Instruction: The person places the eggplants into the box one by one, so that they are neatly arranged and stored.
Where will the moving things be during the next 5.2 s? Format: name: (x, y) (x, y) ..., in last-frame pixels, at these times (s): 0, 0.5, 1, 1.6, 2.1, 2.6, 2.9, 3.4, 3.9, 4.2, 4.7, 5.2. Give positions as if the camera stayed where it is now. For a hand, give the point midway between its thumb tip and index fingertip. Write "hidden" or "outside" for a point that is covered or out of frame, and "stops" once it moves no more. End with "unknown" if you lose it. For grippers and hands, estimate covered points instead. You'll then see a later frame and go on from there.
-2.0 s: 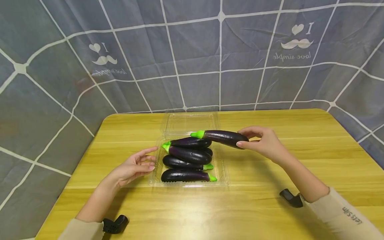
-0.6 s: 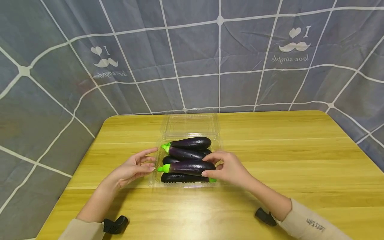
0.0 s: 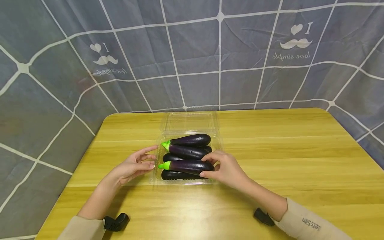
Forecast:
right hand: (199, 170) (199, 171) (200, 170) (204, 162) (213, 146) (220, 135) (220, 132) stops

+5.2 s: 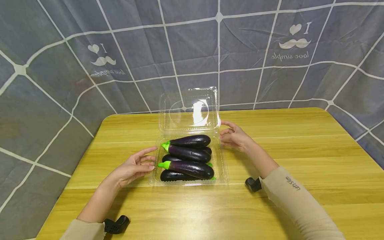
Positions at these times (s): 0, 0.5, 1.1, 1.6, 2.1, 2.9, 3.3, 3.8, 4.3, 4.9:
clear plastic clamshell box: (188, 143) (188, 141) (188, 142) (187, 150) (187, 155) stops
left hand: (154, 158) (154, 158) (154, 158) (153, 157) (150, 150) (151, 148) (151, 152) stops
right hand: (218, 131) (218, 131) (217, 132) (217, 135) (219, 137) (220, 138) (218, 137) (218, 136) (219, 140) (222, 148)

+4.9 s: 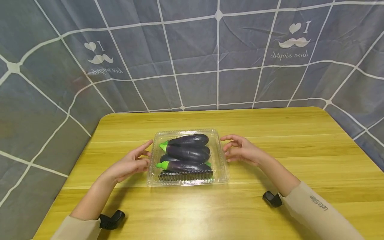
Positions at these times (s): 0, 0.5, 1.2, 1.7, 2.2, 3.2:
left hand: (149, 152) (149, 154) (148, 161) stops
right hand: (221, 147) (222, 155) (221, 161) stops

